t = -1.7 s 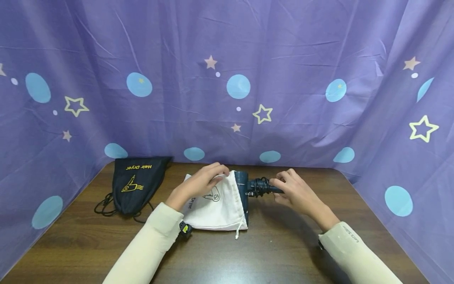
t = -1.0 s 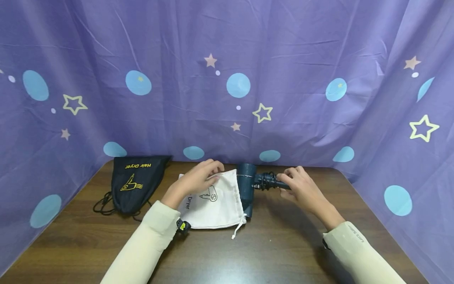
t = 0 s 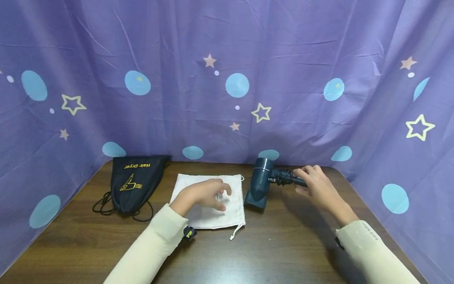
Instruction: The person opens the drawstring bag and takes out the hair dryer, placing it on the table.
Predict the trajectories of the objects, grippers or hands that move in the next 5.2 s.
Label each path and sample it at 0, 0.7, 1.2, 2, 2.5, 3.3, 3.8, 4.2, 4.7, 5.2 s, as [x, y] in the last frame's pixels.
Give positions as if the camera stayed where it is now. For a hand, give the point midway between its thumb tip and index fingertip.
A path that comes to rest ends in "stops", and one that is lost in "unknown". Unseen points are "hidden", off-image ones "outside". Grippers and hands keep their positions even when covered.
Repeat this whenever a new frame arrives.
dark teal hair dryer: [271, 177] [285, 174] [301, 166] [315, 168] [319, 170] stops
white drawstring bag: [209, 202] [209, 202] [206, 200] [219, 200] [221, 200] [223, 199] [226, 199] [227, 200] [226, 199] [230, 192]
left hand: [222, 204] [228, 227] [224, 223] [227, 229] [228, 230] [230, 229] [234, 229] [236, 229] [232, 227] [235, 218]
right hand: [290, 182] [302, 181] [315, 178] [321, 179] [327, 186] [326, 184] [299, 184] [268, 182] [254, 187] [257, 182]

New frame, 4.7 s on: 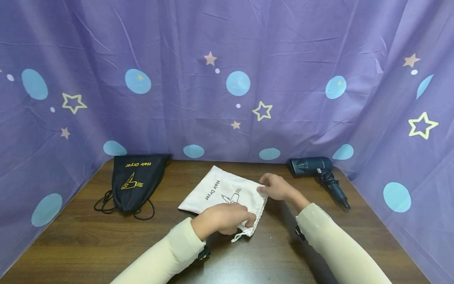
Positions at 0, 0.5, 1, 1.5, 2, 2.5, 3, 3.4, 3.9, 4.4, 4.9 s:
white drawstring bag: [227, 198] [231, 191] [241, 187] [256, 190] [269, 192] [278, 193] [285, 194] stops
black drawstring bag: [136, 181] [136, 181] [136, 181] [136, 181] [136, 181] [136, 181] [136, 181] [136, 181] [138, 182] [140, 182] [147, 183]
left hand: [233, 226] [236, 217] [243, 213] [253, 215] [238, 206] [200, 190] [163, 180] [147, 177] [145, 181] [149, 182] [158, 183]
right hand: [255, 186] [258, 181] [268, 181] [284, 184] [296, 186] [306, 186] [315, 189] [317, 192] [311, 188] [305, 188] [304, 189]

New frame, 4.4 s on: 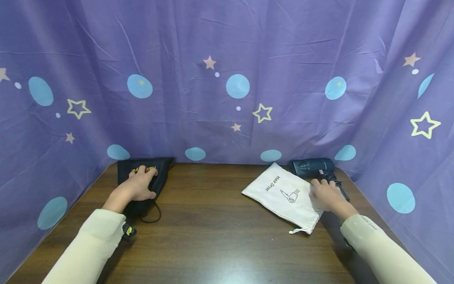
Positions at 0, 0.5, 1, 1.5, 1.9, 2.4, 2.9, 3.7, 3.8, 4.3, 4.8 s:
black drawstring bag: [142, 185] [149, 185] [159, 187] [171, 187] [182, 188] [196, 189] [207, 191] [219, 191] stops
left hand: [151, 185] [160, 185] [171, 188] [184, 190] [195, 191] [211, 192] [222, 193] [238, 194] [238, 194] [234, 195] [215, 212]
right hand: [306, 190] [306, 191] [306, 191] [306, 192] [306, 192] [306, 191] [301, 189] [271, 187] [266, 188] [248, 192] [237, 197]

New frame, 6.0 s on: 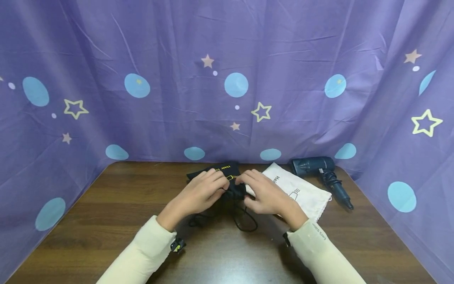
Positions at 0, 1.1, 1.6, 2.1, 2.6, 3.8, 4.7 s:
left hand: [220, 190] [225, 183] [223, 181] [221, 178] [220, 178] [214, 175] [211, 176]
right hand: [235, 190] [231, 181] [228, 179] [229, 176] [229, 175] [229, 175] [232, 172]

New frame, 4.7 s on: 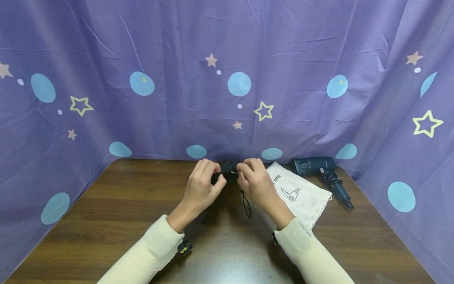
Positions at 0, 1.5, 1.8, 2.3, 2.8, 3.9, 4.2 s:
left hand: [214, 173] [208, 170] [205, 169] [205, 170] [203, 169] [200, 169] [199, 168]
right hand: [234, 170] [238, 169] [239, 169] [239, 169] [238, 170] [242, 169] [244, 169]

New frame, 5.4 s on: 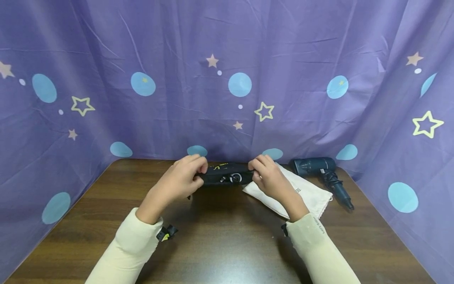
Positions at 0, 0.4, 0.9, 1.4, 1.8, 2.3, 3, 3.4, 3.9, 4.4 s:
black drawstring bag: [223, 173] [221, 175] [224, 180] [222, 186] [222, 189] stops
silver hair dryer: [236, 178] [238, 184] [241, 191] [243, 204] [243, 213] [242, 217] [242, 212] [236, 207] [229, 215] [228, 214]
left hand: [194, 176] [201, 178] [207, 186] [214, 201] [214, 210] [213, 213] [213, 213] [217, 211] [209, 196] [194, 180]
right hand: [248, 170] [247, 171] [246, 179] [246, 190] [247, 199] [252, 208] [236, 209] [230, 203] stops

